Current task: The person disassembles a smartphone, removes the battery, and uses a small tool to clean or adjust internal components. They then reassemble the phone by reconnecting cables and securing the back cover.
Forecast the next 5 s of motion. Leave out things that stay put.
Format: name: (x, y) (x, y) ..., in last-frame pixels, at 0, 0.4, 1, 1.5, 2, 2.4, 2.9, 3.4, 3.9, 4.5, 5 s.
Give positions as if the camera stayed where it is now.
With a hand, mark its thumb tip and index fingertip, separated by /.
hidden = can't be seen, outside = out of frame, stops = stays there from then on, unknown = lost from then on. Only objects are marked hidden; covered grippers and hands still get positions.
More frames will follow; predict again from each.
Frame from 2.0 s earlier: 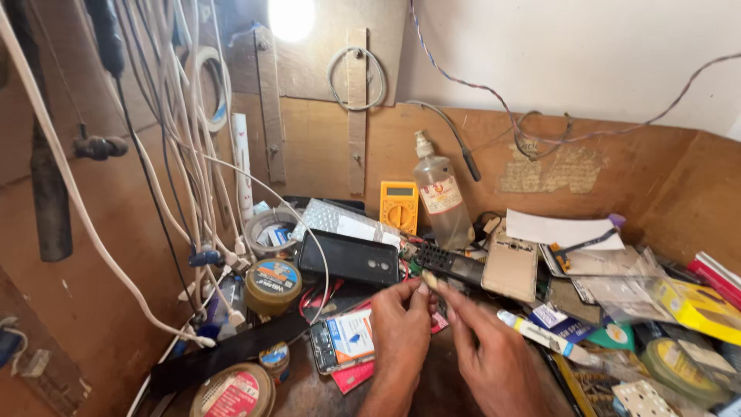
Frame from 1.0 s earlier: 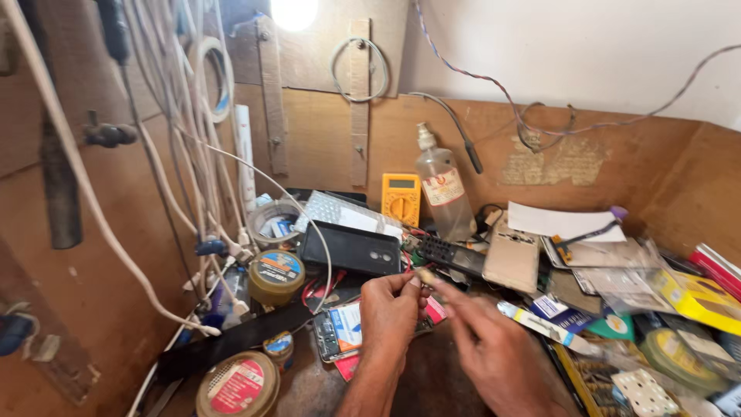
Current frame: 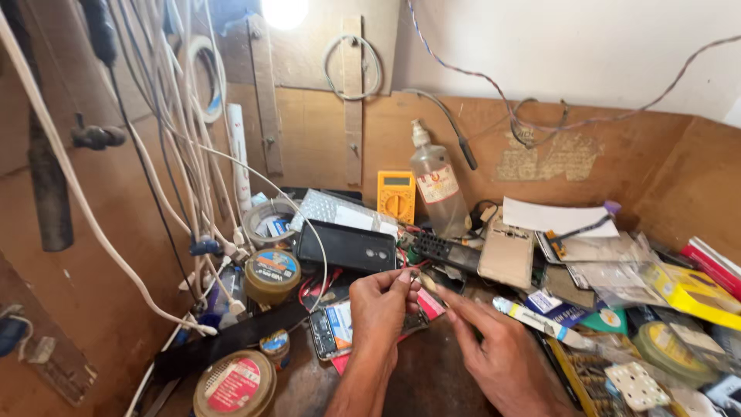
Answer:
white and green toothbrush: (457, 309) (468, 318) (460, 319) (464, 312) (450, 314) (452, 318) (456, 325) (461, 318) (453, 317) (472, 311) (449, 312)
tiny phone component: (415, 277) (411, 282) (414, 276) (412, 280) (411, 280) (411, 284) (408, 285) (409, 281) (411, 283) (414, 282) (423, 292)
left hand: (406, 272)/(417, 272) (409, 273)/(418, 279) (408, 271)/(415, 275) (407, 278)/(414, 280) (410, 283)/(417, 285) (406, 286)/(411, 287) (403, 280)/(410, 285) (403, 283)/(410, 286) (406, 281)/(413, 281) (407, 281)/(414, 283) (419, 290)/(424, 291)
right hand: (452, 317)/(442, 289) (456, 313)/(450, 291) (452, 320)/(445, 294) (454, 311)/(450, 285) (441, 317)/(435, 291) (443, 320)/(440, 298) (447, 327)/(441, 304) (452, 319)/(446, 293) (446, 321)/(441, 295) (464, 309)/(465, 288) (439, 312)/(434, 286)

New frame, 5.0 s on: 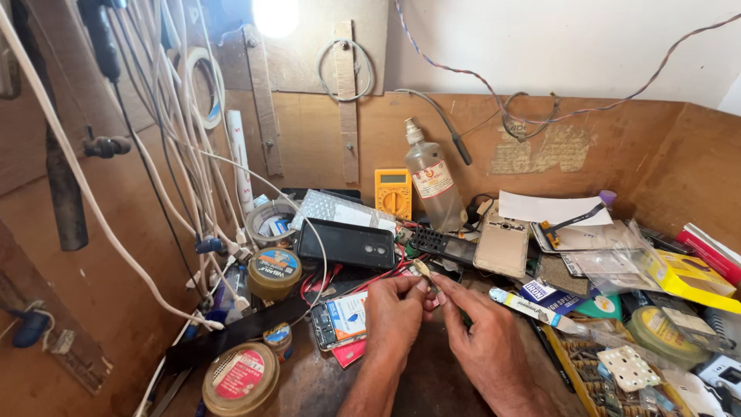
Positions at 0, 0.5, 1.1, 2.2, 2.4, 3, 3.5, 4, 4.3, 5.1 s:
opened smartphone with orange and white battery: (358, 316) (358, 316) (358, 316) (358, 316) (358, 316) (358, 316) (388, 313) (389, 302) (420, 307) (398, 328)
white and green toothbrush: (453, 301) (469, 298) (499, 312) (499, 318) (499, 316) (497, 318) (497, 316) (505, 323) (510, 327) (510, 327)
tiny phone component: (428, 284) (430, 280) (396, 264) hidden hidden hidden hidden hidden hidden hidden
left hand: (424, 281)/(430, 283) (426, 278)/(434, 280) (392, 264)/(395, 263) (409, 289)/(402, 290) (407, 293)/(405, 291) (408, 308)/(387, 267) (400, 338)/(382, 284) (408, 317)/(366, 258) (441, 316)/(396, 266) (394, 295)/(396, 267)
right hand: (443, 301)/(438, 277) (461, 299)/(461, 281) (490, 316)/(513, 295) (483, 308)/(501, 286) (482, 308)/(500, 291) (480, 309)/(494, 288) (480, 303)/(490, 288) (462, 302)/(464, 298) (449, 295)/(426, 315) (439, 299)/(427, 307)

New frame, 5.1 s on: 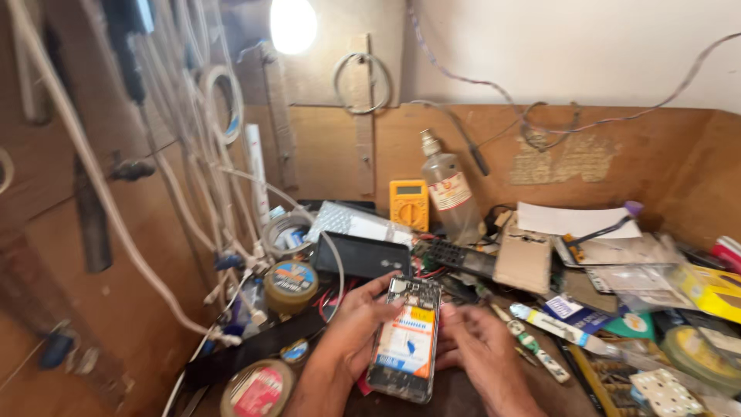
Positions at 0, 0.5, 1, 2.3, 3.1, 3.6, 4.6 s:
opened smartphone with orange and white battery: (406, 339) (384, 345) (378, 348) (392, 338) (388, 338) (388, 338) (395, 339)
left hand: (402, 305)/(403, 276) (399, 307)/(393, 276) (398, 309)/(392, 278) (393, 292)/(389, 276) (391, 291)/(389, 276) stops
right hand: (448, 309)/(436, 316) (427, 307)/(417, 280) (419, 318)/(408, 289) (418, 286)/(424, 282) (403, 286)/(414, 283) (412, 285)/(412, 283) (406, 293)/(410, 284)

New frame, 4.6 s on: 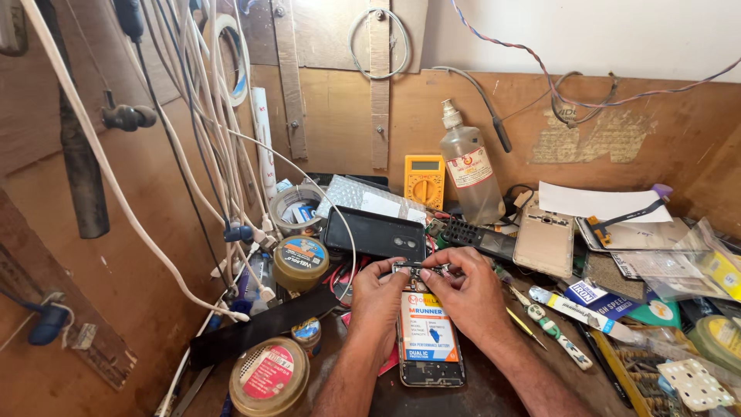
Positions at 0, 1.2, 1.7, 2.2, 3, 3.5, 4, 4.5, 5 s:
right hand: (424, 276)/(427, 266) (431, 268)/(439, 269) (427, 271)/(434, 271) (427, 272)/(432, 273) (430, 273)/(435, 275) (427, 267)/(431, 264) (437, 285)/(433, 267) stops

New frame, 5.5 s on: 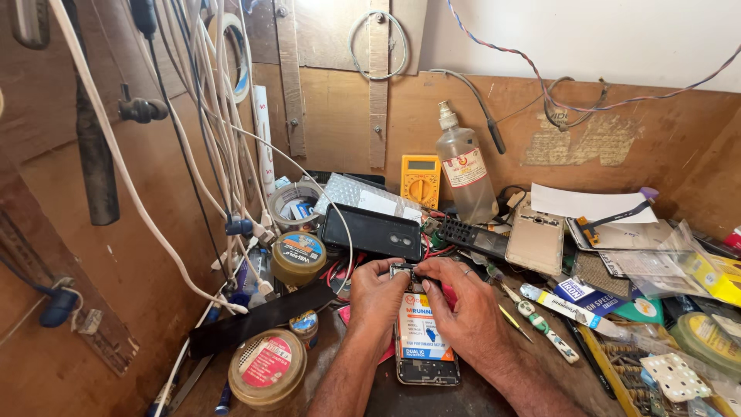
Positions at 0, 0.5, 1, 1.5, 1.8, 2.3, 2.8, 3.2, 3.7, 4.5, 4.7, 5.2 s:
left hand: (408, 275)/(406, 262) (406, 275)/(403, 261) (401, 271)/(404, 263) (399, 269)/(402, 259) (405, 273)/(403, 260) (408, 275)/(405, 261) (407, 277)/(405, 262) (407, 276)/(406, 262) (407, 277)/(406, 263) (400, 270)/(399, 251) (399, 269)/(398, 250) (395, 268)/(392, 247)
right hand: (428, 285)/(425, 267) (429, 285)/(423, 267) (419, 293)/(413, 276) (435, 273)/(426, 264) (448, 270)/(449, 253) (444, 271)/(447, 258) (445, 271)/(449, 260) (444, 272)/(449, 260) (442, 271)/(449, 261) (454, 262)/(456, 254) (454, 261)/(448, 261) (432, 280)/(428, 272)

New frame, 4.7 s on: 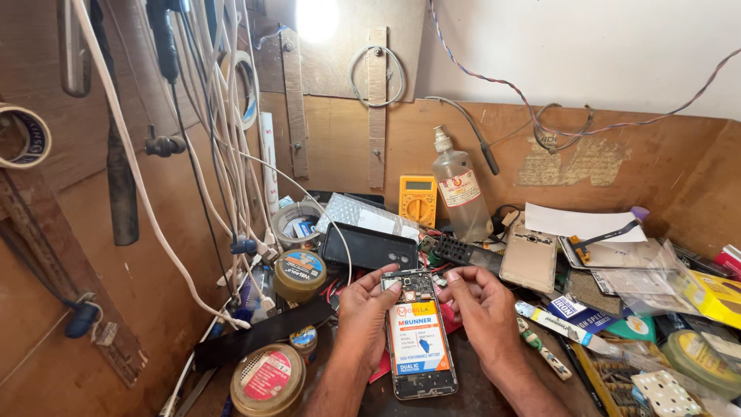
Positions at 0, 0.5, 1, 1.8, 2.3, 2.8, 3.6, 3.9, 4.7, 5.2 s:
opened smartphone with orange and white battery: (417, 334) (417, 329) (421, 315) (415, 312) (412, 311) (411, 306) (405, 297) (410, 312) (410, 318) (409, 318)
left hand: (399, 284)/(398, 265) (395, 283)/(392, 262) (415, 293)/(405, 265) (404, 292)/(393, 265) (403, 290)/(392, 261) (403, 286)/(393, 256) (386, 274)/(393, 267) (389, 279)/(398, 274) (395, 284)/(400, 283) (394, 282)/(400, 282)
right hand: (452, 276)/(446, 276) (430, 295)/(427, 287) (434, 300)/(434, 282) (440, 288)/(433, 285) (432, 301)/(431, 290) (432, 297)/(431, 285) (457, 280)/(445, 290) (524, 266)/(517, 261) (582, 270)/(578, 270) (543, 279)/(559, 293)

